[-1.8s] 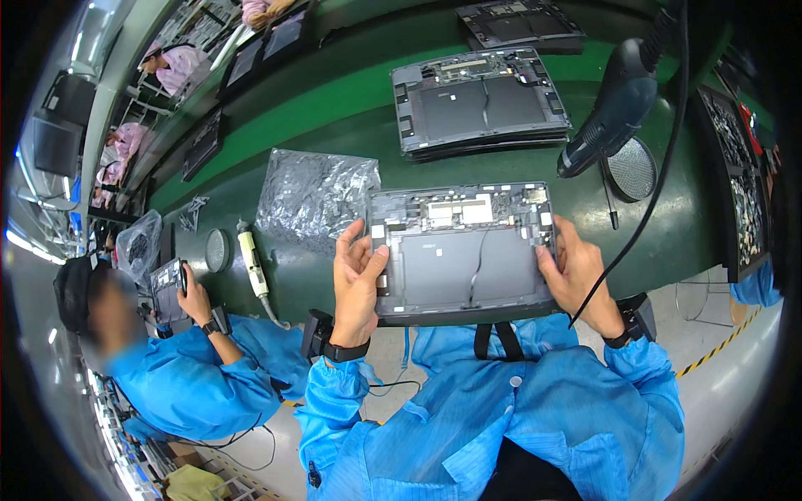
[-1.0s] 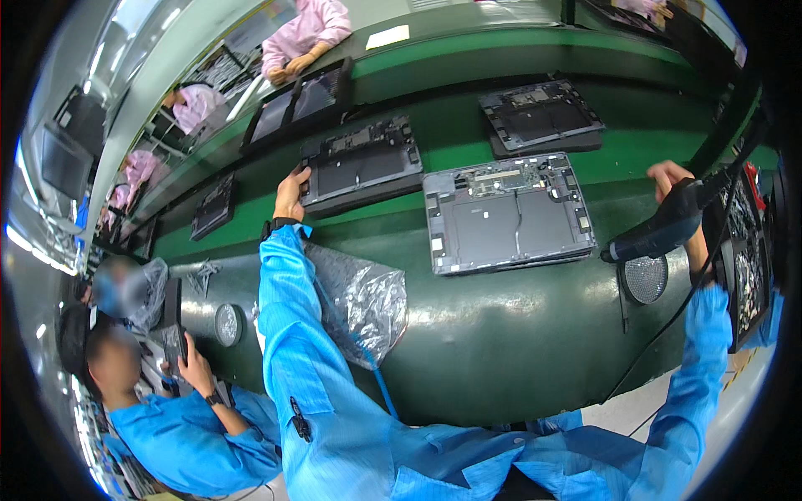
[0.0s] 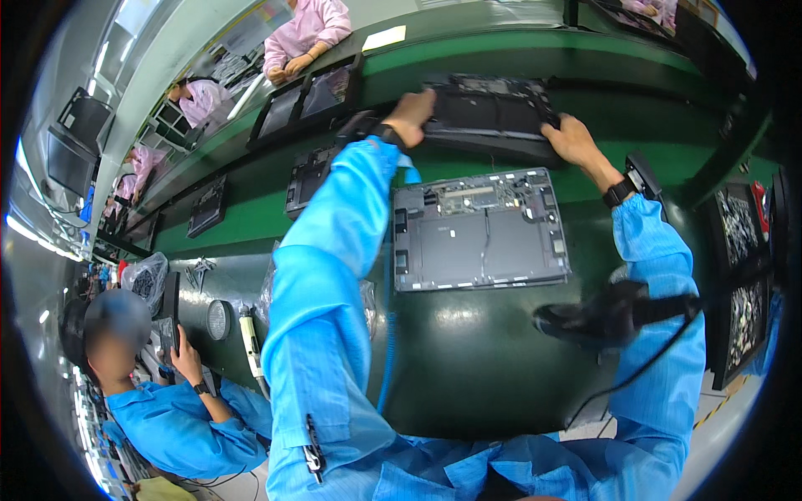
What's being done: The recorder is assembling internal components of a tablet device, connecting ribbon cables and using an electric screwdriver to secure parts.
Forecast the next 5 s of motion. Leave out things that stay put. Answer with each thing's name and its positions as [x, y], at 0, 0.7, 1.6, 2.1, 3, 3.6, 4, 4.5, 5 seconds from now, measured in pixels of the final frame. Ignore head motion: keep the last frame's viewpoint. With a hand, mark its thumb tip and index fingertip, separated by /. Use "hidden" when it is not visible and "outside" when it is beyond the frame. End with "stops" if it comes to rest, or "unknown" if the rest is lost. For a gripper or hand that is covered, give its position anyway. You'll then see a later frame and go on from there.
open tablet chassis on foam pad: [489, 113] [480, 349] [474, 358] stops
left hand: [479, 94]/[483, 105] [399, 340]/[403, 318] [379, 296]/[377, 291] [380, 306]/[376, 283] [408, 375]/[419, 375] [512, 357]/[513, 346] [504, 360]/[504, 351] [498, 360]/[517, 339] [497, 359]/[520, 341]
right hand: [578, 139]/[591, 138] [519, 426]/[565, 352] [538, 377]/[539, 368] [514, 372]/[514, 356] [498, 368]/[506, 368] [530, 361]/[531, 358] [534, 364]/[531, 357] [541, 355]/[537, 344] [545, 353]/[541, 343]

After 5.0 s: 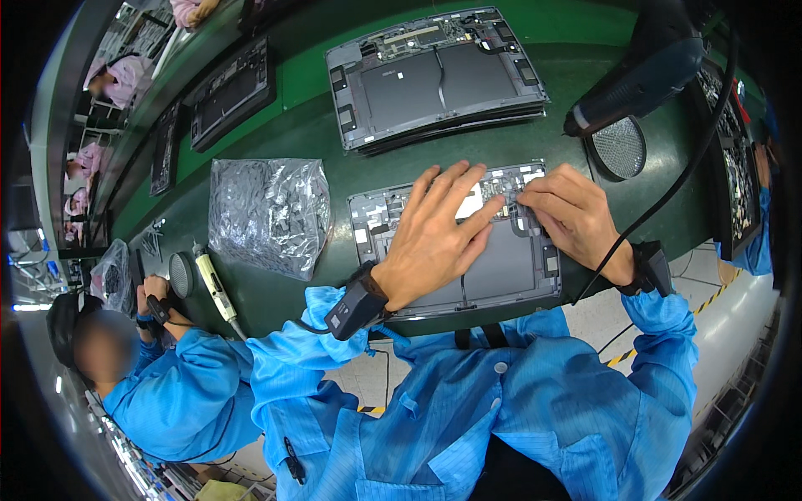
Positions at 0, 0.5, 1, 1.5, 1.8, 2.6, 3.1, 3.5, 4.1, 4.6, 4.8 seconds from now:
black electric screwdriver: [639, 75] [639, 75] [597, 45] [705, 110] [711, 138] [704, 135] [722, 135] [626, 122] [612, 121] [602, 123] [599, 123]
right hand: [535, 210]/[527, 196] [541, 213]/[532, 198] [577, 94]/[580, 21] [697, 89]/[687, 73] [699, 108]/[686, 106] [688, 108]/[679, 111] [714, 103]/[698, 100] [564, 113]/[551, 121] [537, 117]/[535, 123] [514, 128]/[523, 132] [514, 124]/[522, 126]

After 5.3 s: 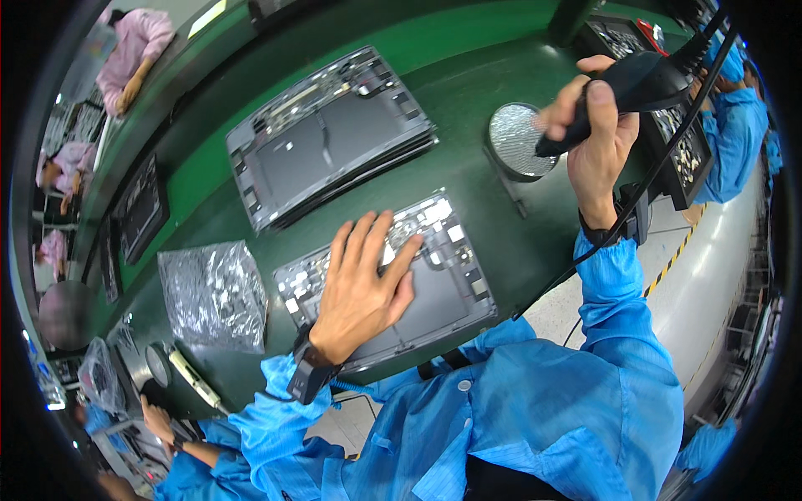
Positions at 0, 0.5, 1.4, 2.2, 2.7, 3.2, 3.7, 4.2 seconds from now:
black electric screwdriver: [617, 95] [631, 107] [592, 122] [491, 154] [534, 150] [545, 145] [578, 136] [599, 130]
left hand: [401, 275]/[418, 237] [391, 278]/[413, 240] [406, 271]/[427, 236] [421, 270]/[437, 232] [441, 239]/[433, 225] [442, 230]/[436, 221] [423, 200]/[422, 191] [409, 203]/[410, 187]
right hand: [593, 78]/[574, 61] [608, 92]/[592, 95] [567, 123]/[523, 107] [452, 165]/[434, 156] [509, 150]/[474, 136] [500, 150]/[480, 138] [549, 130]/[519, 122] [569, 119]/[530, 106]

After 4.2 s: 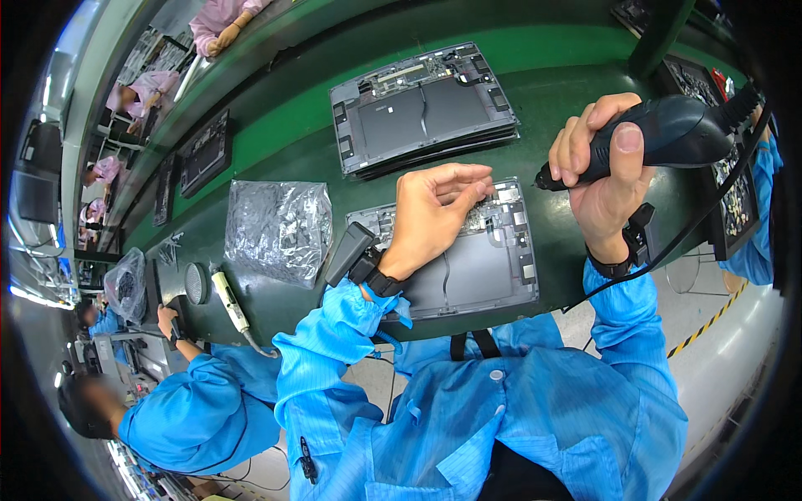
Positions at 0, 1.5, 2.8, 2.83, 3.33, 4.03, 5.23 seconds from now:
black electric screwdriver: [644, 138] [603, 185] [600, 205] [599, 205] [599, 152] [572, 132] [566, 140]
left hand: [483, 184]/[486, 171] [476, 212]/[470, 198] [476, 225]/[471, 210] [475, 224]/[471, 210] [483, 221]/[463, 190] [510, 260]/[507, 219] [516, 256]/[507, 218]
right hand: [622, 123]/[595, 111] [633, 197]/[544, 147] [654, 226]/[551, 166] [652, 227]/[549, 167] [562, 149]/[531, 131] [521, 134]/[509, 136] [514, 139]/[508, 142]

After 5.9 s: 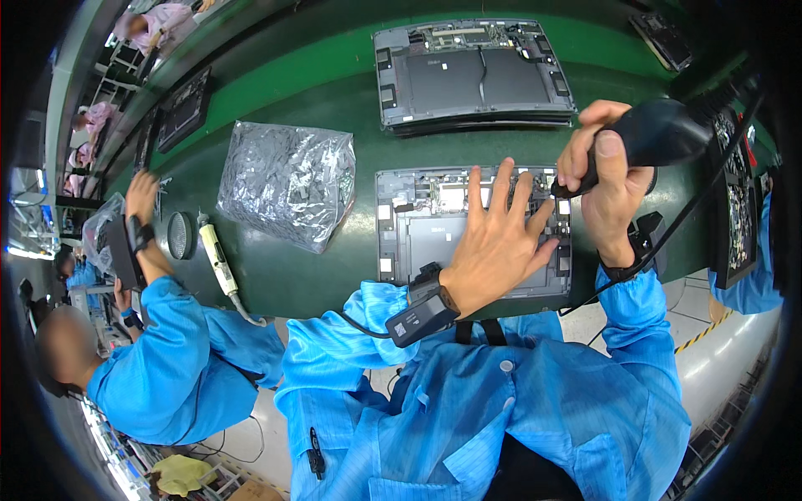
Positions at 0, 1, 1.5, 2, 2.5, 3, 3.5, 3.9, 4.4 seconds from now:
black electric screwdriver: [633, 142] [651, 94] stops
left hand: [548, 247]/[545, 206] [511, 174]/[507, 168] [510, 186]/[507, 177] [486, 202]/[482, 174] [495, 203]/[492, 174] stops
right hand: [602, 128]/[586, 114] [531, 171]/[530, 160] [524, 174]/[529, 166] [506, 172]/[508, 167] [509, 168]/[508, 161] stops

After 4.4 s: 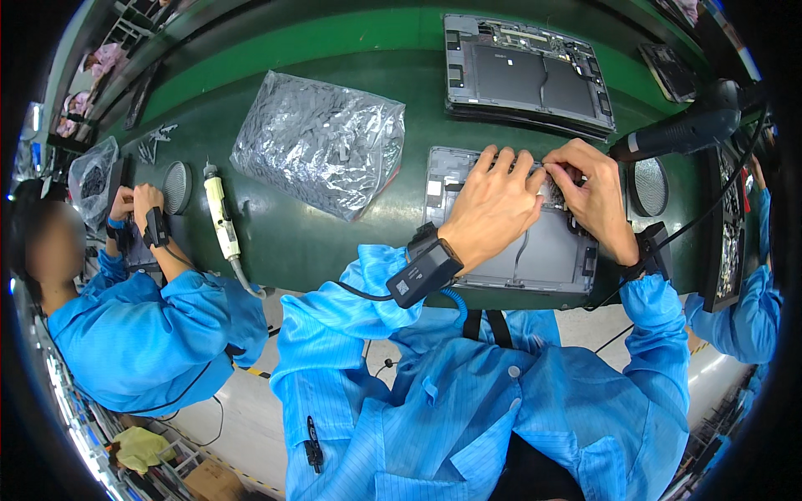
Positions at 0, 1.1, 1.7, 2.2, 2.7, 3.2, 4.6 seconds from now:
black tweezers: [629, 202] [629, 202] [629, 202] [629, 202] [626, 208] [582, 151] [562, 191]
right hand: [553, 166]/[553, 160] [551, 173]/[554, 162] [551, 171]/[552, 161] [616, 221]/[630, 218] [631, 222]/[636, 218] [556, 161]/[555, 150] [563, 207]/[574, 217]

